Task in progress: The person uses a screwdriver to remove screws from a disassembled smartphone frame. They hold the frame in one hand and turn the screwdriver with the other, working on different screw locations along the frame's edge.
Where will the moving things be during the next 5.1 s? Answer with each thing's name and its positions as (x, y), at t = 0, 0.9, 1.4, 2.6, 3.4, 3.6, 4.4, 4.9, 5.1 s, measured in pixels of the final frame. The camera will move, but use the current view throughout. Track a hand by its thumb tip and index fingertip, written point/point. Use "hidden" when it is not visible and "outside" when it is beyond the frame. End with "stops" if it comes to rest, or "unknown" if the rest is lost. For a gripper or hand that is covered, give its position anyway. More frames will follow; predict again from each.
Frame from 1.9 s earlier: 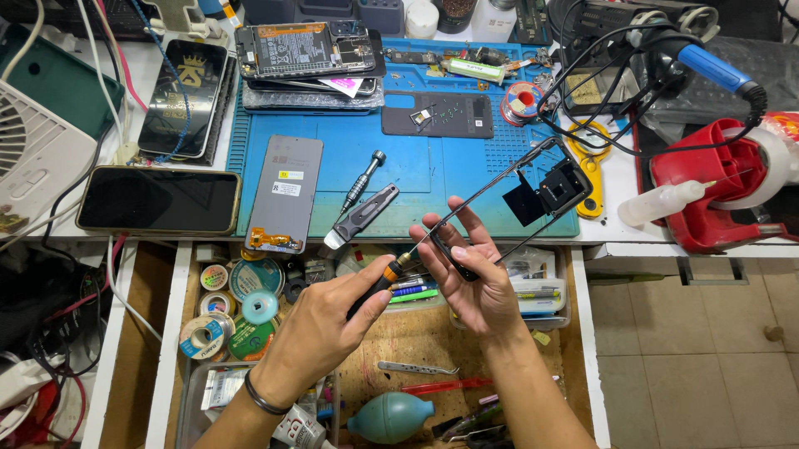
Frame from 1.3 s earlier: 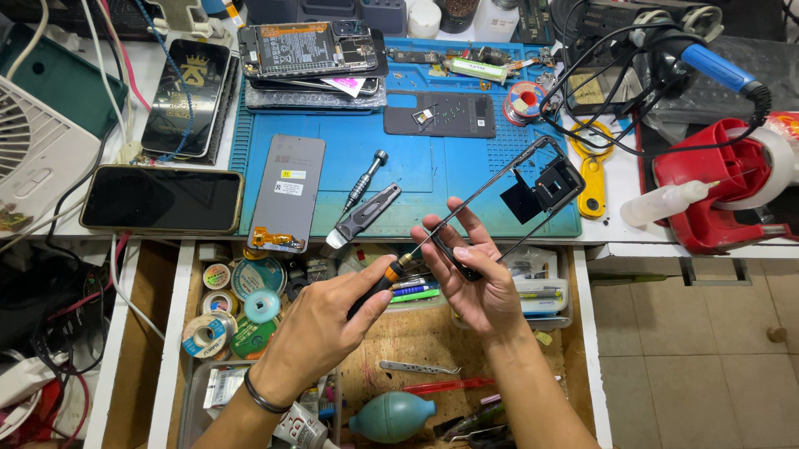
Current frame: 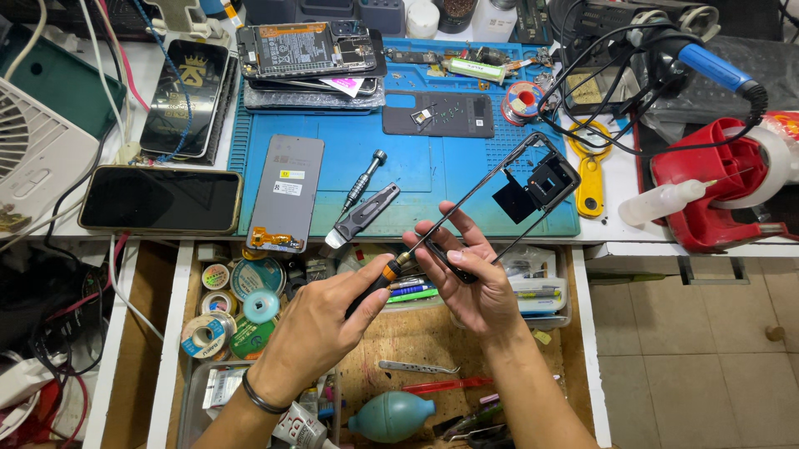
black smartphone frame: (502, 207) (494, 206) (491, 209) (479, 210) (478, 211) (477, 211) (468, 214) (464, 216) (461, 217)
left hand: (385, 294)/(391, 254) (384, 293)/(392, 252) (383, 292)/(391, 249) (381, 291)/(387, 247) (381, 290)/(389, 247) (381, 290)/(388, 245) (379, 288)/(386, 244) (379, 287)/(386, 242) (378, 287)/(386, 237)
right hand: (448, 256)/(443, 211) (439, 262)/(430, 216) (437, 265)/(426, 220) (429, 270)/(413, 226) (424, 272)/(411, 229) (424, 273)/(410, 229) (417, 279)/(402, 234) (413, 282)/(399, 239) (414, 283)/(399, 242)

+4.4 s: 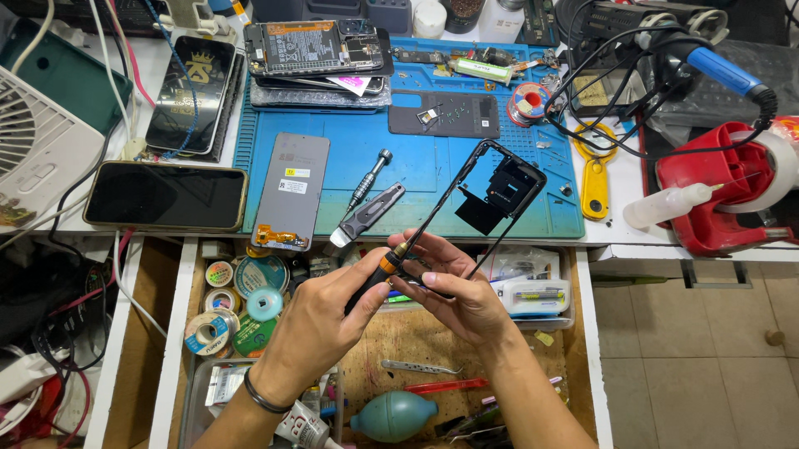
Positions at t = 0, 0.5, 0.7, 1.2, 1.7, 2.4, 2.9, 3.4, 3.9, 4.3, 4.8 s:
black smartphone frame: (474, 215) (469, 217) (467, 218) (463, 219) (470, 217) (529, 237) (470, 220) (428, 226) (421, 212) (433, 203) (379, 220)
black and orange screwdriver: (388, 264) (387, 263) (387, 262) (386, 262) (395, 275) (360, 269) (356, 271) (357, 266) (354, 265) (351, 261) (300, 246)
left hand: (385, 287)/(392, 243) (385, 287)/(392, 241) (384, 286)/(392, 237) (381, 284)/(391, 239) (389, 299)/(396, 254) (368, 292)/(369, 266) (369, 292)/(366, 267) (369, 285)/(367, 266) (368, 284)/(362, 270) (364, 282)/(357, 271) (351, 262)/(328, 255)
right hand: (422, 279)/(407, 234) (418, 282)/(404, 239) (418, 283)/(405, 242) (416, 285)/(400, 245) (423, 286)/(404, 243) (500, 295)/(501, 294) (464, 284)/(419, 245) (423, 287)/(402, 256) (415, 278)/(399, 245) (438, 260)/(405, 243) (397, 306)/(366, 274)

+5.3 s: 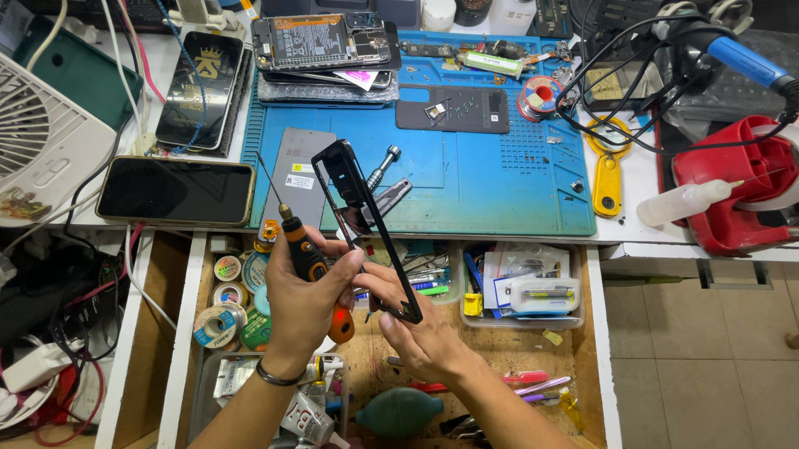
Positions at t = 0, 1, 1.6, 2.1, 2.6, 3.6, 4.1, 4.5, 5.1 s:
black smartphone frame: (367, 232) (407, 258) (400, 259) (395, 270) (398, 267) (421, 269) (439, 264) (488, 234) (501, 231)
black and orange screwdriver: (297, 239) (324, 246) (328, 247) (341, 257) (341, 259) (338, 254) (348, 259) (363, 252) (389, 263)
left hand: (354, 253)/(326, 248) (365, 266)/(336, 250) (386, 283)/(353, 254) (389, 288)/(358, 263) (386, 289)/(356, 267) (381, 276)/(358, 263) (386, 271)/(366, 269) (363, 267)/(367, 241) (384, 283)/(385, 251)
right hand: (384, 315)/(355, 278) (409, 277)/(376, 239) (387, 296)/(424, 215) (383, 320)/(415, 229) (383, 316)/(410, 223) (420, 303)/(374, 244) (422, 294)/(394, 234) (456, 257)/(466, 191) (473, 252)/(475, 190)

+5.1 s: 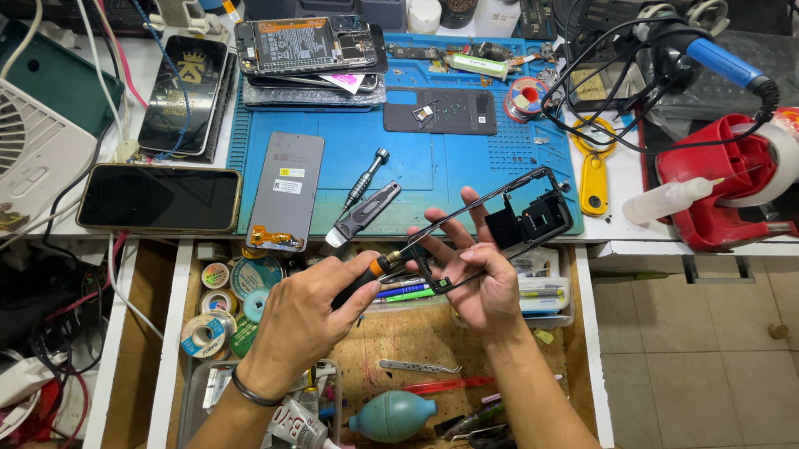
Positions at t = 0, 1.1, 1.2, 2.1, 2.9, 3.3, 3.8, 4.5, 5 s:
black smartphone frame: (489, 232) (482, 232) (481, 232) (473, 235) (448, 245) (444, 247) (447, 245) (429, 254) (422, 258)
right hand: (462, 254)/(463, 191) (453, 260)/(444, 204) (452, 260)/(443, 204) (443, 266)/(429, 210) (426, 290)/(396, 231) (423, 294)/(392, 233) (425, 291)/(395, 230) (414, 296)/(383, 246) (407, 293)/(382, 252)

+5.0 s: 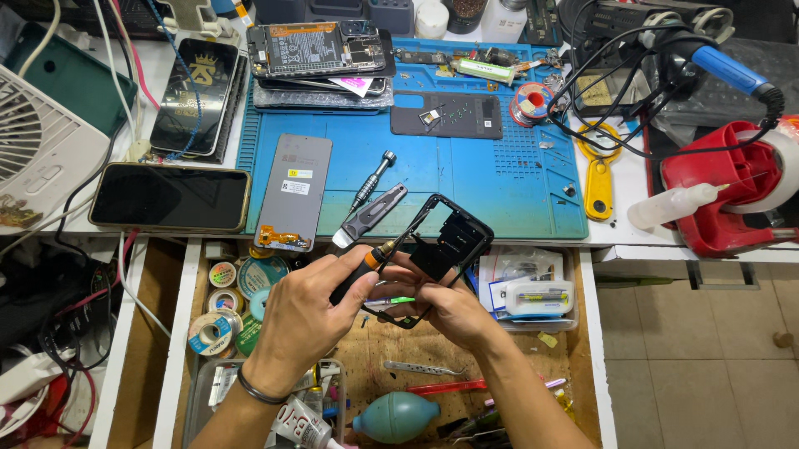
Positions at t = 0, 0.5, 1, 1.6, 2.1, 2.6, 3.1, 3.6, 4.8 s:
black smartphone frame: (427, 259) (429, 262) (429, 262) (425, 265) (422, 267) (420, 269) (417, 270) (415, 270) (426, 268)
left hand: (370, 279)/(373, 247) (371, 274)/(374, 244) (370, 277)/(374, 247) (371, 277)/(373, 246) (369, 276)/(367, 246) (368, 273)/(367, 245) (366, 272)/(364, 242) (366, 270)/(363, 239) (380, 289)/(380, 276)
right hand: (412, 295)/(387, 253) (418, 300)/(383, 253) (418, 301)/(384, 259) (416, 304)/(380, 262) (411, 302)/(380, 264) (407, 305)/(377, 267) (408, 303)/(377, 265) (409, 305)/(377, 265) (446, 267)/(410, 221)

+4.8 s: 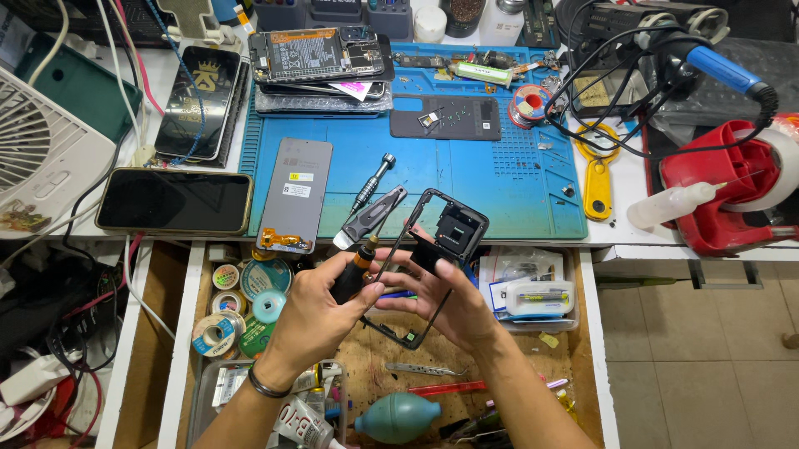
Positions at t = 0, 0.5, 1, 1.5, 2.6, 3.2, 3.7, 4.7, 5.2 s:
black smartphone frame: (424, 268) (442, 283) (448, 285) (449, 288) (448, 288) (440, 298) (442, 301) (444, 318) (448, 320)
black and orange screwdriver: (362, 261) (381, 273) (380, 268) (396, 278) (393, 277) (389, 275) (378, 267) (347, 268) (346, 269)
left hand: (379, 290)/(379, 277) (400, 301)/(394, 291) (399, 297)/(389, 275) (390, 300)/(402, 251) (384, 296)/(400, 254) (383, 299)/(397, 254) (376, 296)/(380, 241) (339, 282)/(349, 254) (338, 282)/(347, 256)
right hand: (444, 268)/(409, 222) (521, 250)/(427, 209) (526, 241)/(429, 227) (524, 243)/(429, 228) (521, 247)/(426, 231) (499, 243)/(405, 245) (498, 234)/(405, 234) (470, 239)/(390, 252) (469, 236)/(394, 251)

